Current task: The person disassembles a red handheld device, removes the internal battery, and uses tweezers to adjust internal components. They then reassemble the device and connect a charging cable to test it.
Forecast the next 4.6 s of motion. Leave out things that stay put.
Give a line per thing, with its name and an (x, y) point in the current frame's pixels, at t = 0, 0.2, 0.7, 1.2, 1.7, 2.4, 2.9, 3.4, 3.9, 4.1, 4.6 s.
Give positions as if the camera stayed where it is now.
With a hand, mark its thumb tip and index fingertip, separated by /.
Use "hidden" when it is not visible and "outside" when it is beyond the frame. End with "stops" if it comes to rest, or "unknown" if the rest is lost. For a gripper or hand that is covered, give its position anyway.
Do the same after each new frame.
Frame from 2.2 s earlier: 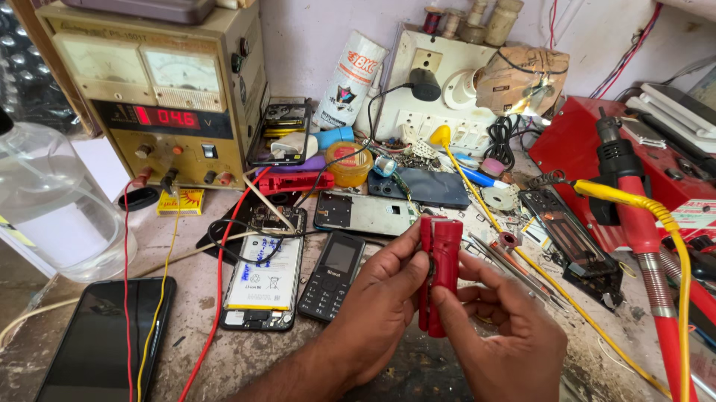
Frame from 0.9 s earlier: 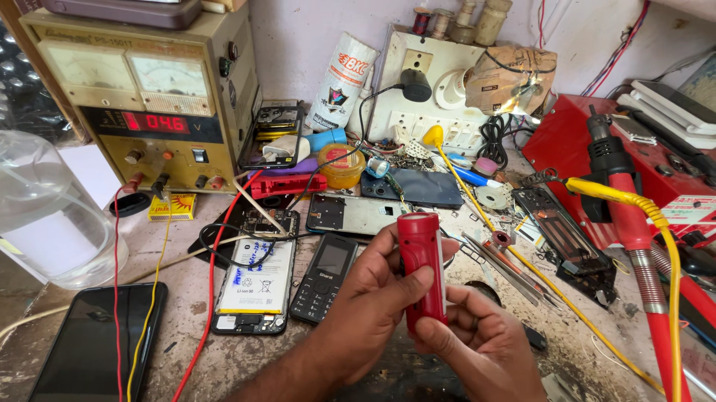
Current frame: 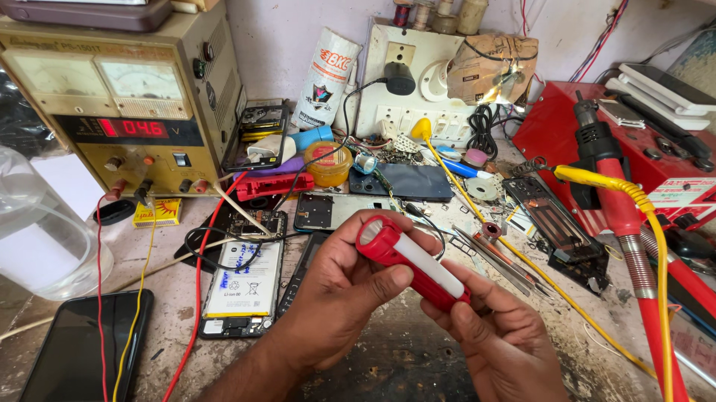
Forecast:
red flashlight body with white light strip: (414, 261) (415, 263) (424, 270) (416, 264) (422, 266) (435, 302) (441, 302) (456, 308) (448, 305) (447, 303) (452, 321)
red flashlight casing half: (406, 270) (407, 271) (417, 279) (411, 271) (416, 275) (448, 315) (459, 311) (470, 316) (456, 318) (455, 316) (460, 335)
left hand: (407, 273)/(409, 229) (409, 276)/(412, 234) (425, 293)/(414, 241) (416, 273)/(402, 241) (422, 274)/(410, 236) (435, 325)/(446, 275) (449, 336)/(444, 278) (454, 341)/(446, 287) (442, 327)/(457, 274) (441, 327)/(453, 268) (446, 345)/(456, 303)
right hand: (460, 307)/(447, 269) (460, 308)/(449, 270) (476, 294)/(459, 268) (456, 300)/(444, 271) (456, 310)/(447, 279) (447, 328)/(462, 276) (470, 313)/(473, 271) (484, 316)/(476, 278) (458, 329)/(473, 282) (452, 325)/(474, 283) (462, 350)/(461, 291)

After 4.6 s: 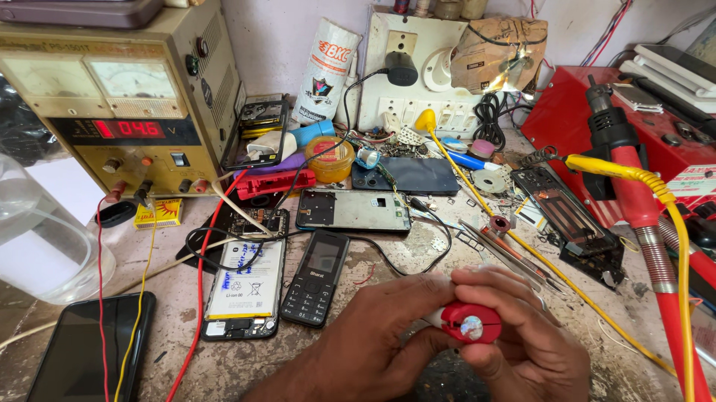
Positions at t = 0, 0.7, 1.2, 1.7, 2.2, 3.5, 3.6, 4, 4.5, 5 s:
red flashlight body with white light strip: (459, 320) (424, 304) (427, 311) (433, 307) (427, 333) (432, 264) (439, 262) (438, 262) (426, 251) (417, 253)
red flashlight casing half: (468, 335) (430, 316) (432, 317) (438, 312) (432, 345) (445, 262) (454, 256) (491, 266) (453, 355) (448, 361)
left hand: (453, 345)/(463, 301) (432, 288)/(455, 285) (416, 272)/(450, 298) (423, 281)/(441, 309) (425, 270)/(452, 316) (433, 274)/(455, 256) (429, 271)/(454, 253) (421, 266)/(448, 248) (406, 255)/(432, 233) (406, 260)/(427, 234)
right hand: (470, 350)/(468, 289) (456, 320)/(462, 248) (464, 306)/(464, 265) (460, 307)/(460, 270) (471, 353)/(448, 293) (462, 344)/(442, 184) (478, 339)/(459, 174) (502, 344)/(497, 200) outside/(454, 292) (443, 313)/(444, 287)

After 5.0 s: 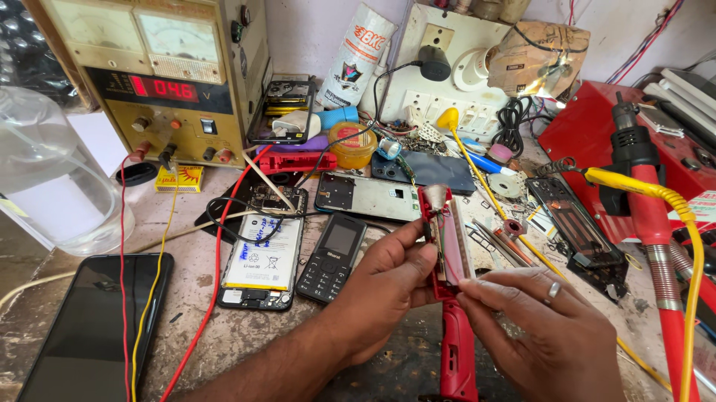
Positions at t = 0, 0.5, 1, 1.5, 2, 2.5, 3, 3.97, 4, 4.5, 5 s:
red flashlight body with white light strip: (444, 243) (442, 246) (446, 261) (445, 267) (442, 269) (438, 265) (440, 267) (413, 228) (414, 227) (418, 232) (416, 233)
left hand: (432, 248)/(454, 226) (446, 255)/(452, 232) (458, 275)/(458, 251) (460, 279)/(459, 256) (465, 290)/(464, 262) (463, 296)/(473, 257) (463, 298)/(471, 261) (435, 245)/(438, 222) (436, 246)/(438, 223) (437, 257)/(441, 230) (445, 266)/(444, 232)
right hand: (465, 303)/(470, 279) (461, 308)/(461, 288) (499, 258)/(486, 240) (479, 259)/(479, 229) (465, 266)/(465, 236) (461, 269)/(462, 231) (459, 266)/(455, 225) (450, 294)/(462, 268) (450, 294)/(463, 268) (456, 298)/(470, 272) (455, 292)/(471, 268)

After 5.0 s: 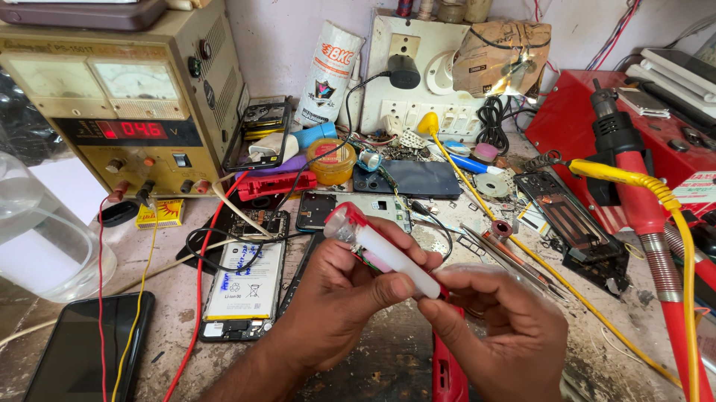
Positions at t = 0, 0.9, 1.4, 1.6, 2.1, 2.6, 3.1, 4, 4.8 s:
red flashlight body with white light strip: (383, 251) (381, 246) (386, 245) (385, 244) (392, 255) (399, 257) (360, 237) (350, 239) (349, 239)
left hand: (409, 285)/(408, 248) (415, 283)/(412, 250) (418, 282)/(413, 254) (418, 280)/(408, 256) (425, 292)/(429, 257) (426, 295)/(427, 261) (382, 244)/(377, 231) (376, 239)/(369, 234) (373, 237)/(367, 230)
right hand: (431, 307)/(445, 280) (433, 293)/(443, 272) (426, 292)/(426, 271) (429, 294)/(426, 273) (416, 277)/(420, 234) (418, 267)/(415, 249) (410, 282)/(405, 257) (394, 267)/(385, 254) (391, 275)/(385, 256)

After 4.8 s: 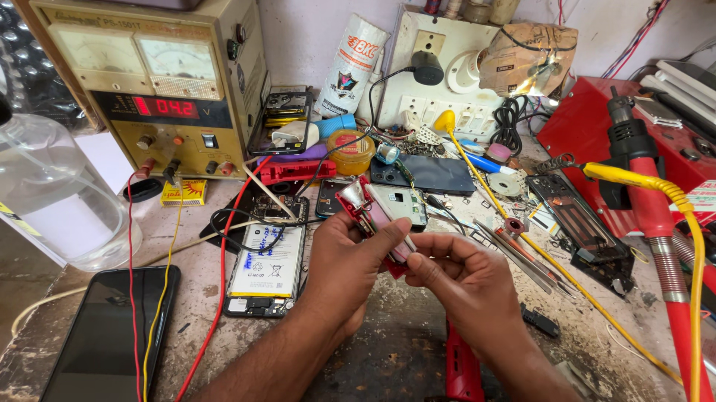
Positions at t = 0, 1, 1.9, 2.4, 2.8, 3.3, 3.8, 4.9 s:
right hand: (414, 262)/(408, 245) (424, 260)/(428, 247) (424, 263)/(427, 248) (421, 255)/(419, 242) stops

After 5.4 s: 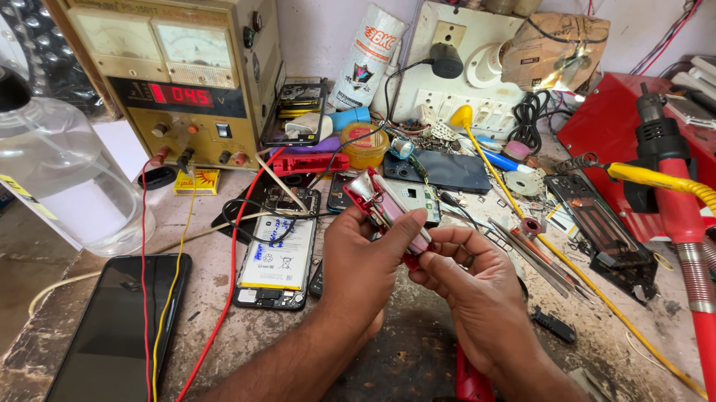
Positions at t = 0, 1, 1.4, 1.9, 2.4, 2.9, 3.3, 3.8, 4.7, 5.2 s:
red flashlight body with white light strip: (388, 218) (387, 217) (395, 218) (387, 215) (400, 219) (378, 214) (392, 225) (418, 246) (431, 258) (427, 259)
long metal tweezers: (528, 258) (528, 258) (528, 258) (528, 258) (528, 258) (528, 258) hidden hidden (532, 246) (605, 313)
left hand: (416, 216)/(405, 213) (414, 213)/(400, 209) (427, 228)/(416, 224) (414, 213)/(403, 207) (433, 227)/(423, 221) (398, 204)/(387, 201) (417, 222)/(406, 218) (446, 248)/(434, 235) (458, 264)/(445, 254) (454, 261)/(440, 258)
right hand: (429, 255)/(430, 238) (421, 260)/(427, 234) (419, 263)/(431, 239) (435, 253)/(430, 230) (440, 257)/(441, 244) (420, 260)/(422, 240) (512, 256)/(513, 236) (546, 268)/(550, 248) (536, 265)/(542, 252) (567, 309)/(567, 296)

